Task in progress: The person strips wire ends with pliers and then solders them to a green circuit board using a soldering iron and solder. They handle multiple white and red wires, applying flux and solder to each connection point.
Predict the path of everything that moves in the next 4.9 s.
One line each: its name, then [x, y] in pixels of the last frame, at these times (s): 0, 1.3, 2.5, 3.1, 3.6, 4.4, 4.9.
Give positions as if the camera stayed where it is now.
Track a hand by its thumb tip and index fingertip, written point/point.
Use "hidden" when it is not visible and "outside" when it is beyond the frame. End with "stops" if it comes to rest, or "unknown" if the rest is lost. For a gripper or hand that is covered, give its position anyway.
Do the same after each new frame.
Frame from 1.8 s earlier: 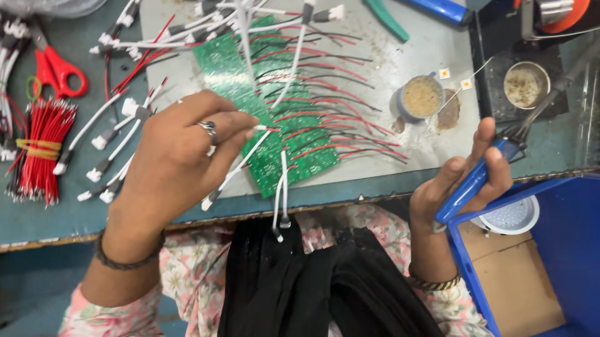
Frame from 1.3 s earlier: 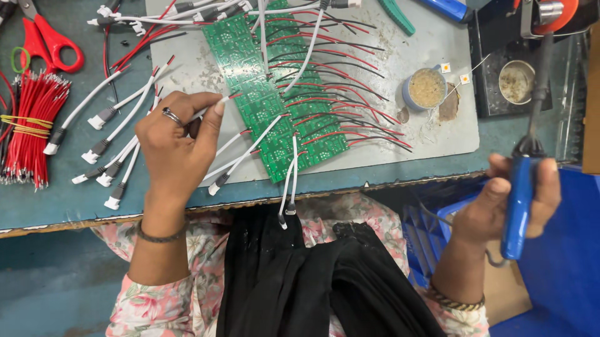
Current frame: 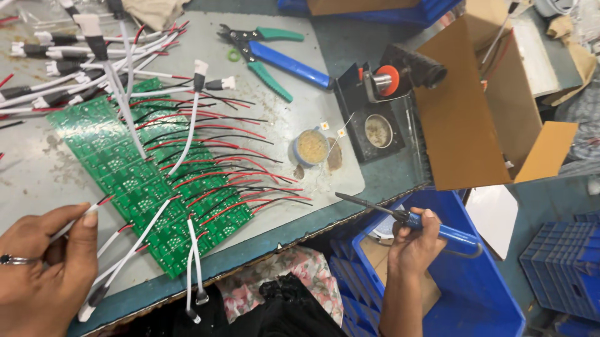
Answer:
blue soldering iron: [411, 219] [403, 212] [399, 211] [381, 199] [330, 182] [236, 185] [225, 187]
white cable with connector: [67, 227] [72, 233] [73, 236] [17, 265] [22, 258] [23, 263] [22, 264]
left hand: [87, 224]/[79, 217] [95, 220]/[85, 218] [96, 224]/[88, 222] [84, 241]/[82, 231] [96, 235]/[96, 231] [94, 240]/[91, 239] [95, 242]/[92, 242]
right hand: [430, 213]/[417, 214] [419, 203]/[405, 206] [412, 201]/[399, 204] [386, 182]/[377, 188] [343, 175]/[339, 176] [244, 166]/[248, 177] [228, 169]/[233, 177]

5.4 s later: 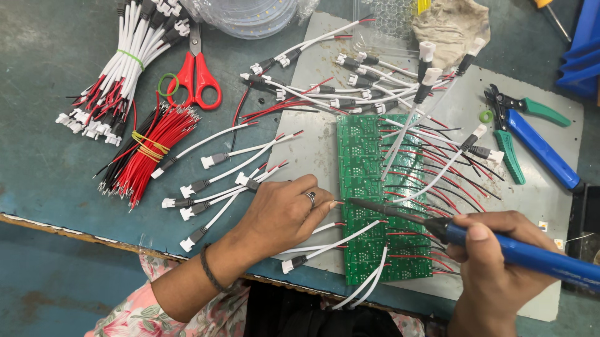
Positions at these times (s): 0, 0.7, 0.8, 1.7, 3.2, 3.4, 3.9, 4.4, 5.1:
blue soldering iron: [455, 233] [440, 237] [450, 237] [440, 234] [442, 243] [440, 246] [453, 243] [454, 249] [485, 274]
right hand: [476, 222]/[467, 225] [457, 226]/[457, 225] [467, 224]/[463, 226] [452, 222]/[453, 216] [456, 236]/[455, 228] [452, 238]/[451, 231] [467, 240]/[462, 229] [471, 246]/[469, 238] [516, 287]/[503, 268]

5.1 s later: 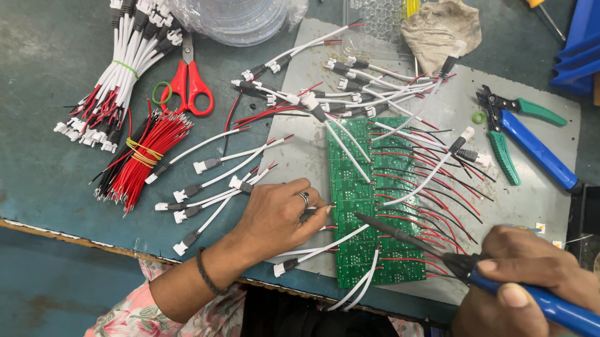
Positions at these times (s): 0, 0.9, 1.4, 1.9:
blue soldering iron: [476, 273] [558, 249] [582, 155] [555, 192]
white cable with connector: [283, 200] [296, 222] stops
left hand: [328, 213]/[314, 210] [409, 226]/[385, 143] [430, 237]/[426, 168] [266, 174]/[258, 167]
right hand: [508, 285]/[494, 266] outside [572, 278]/[569, 236] [568, 281]/[568, 238]

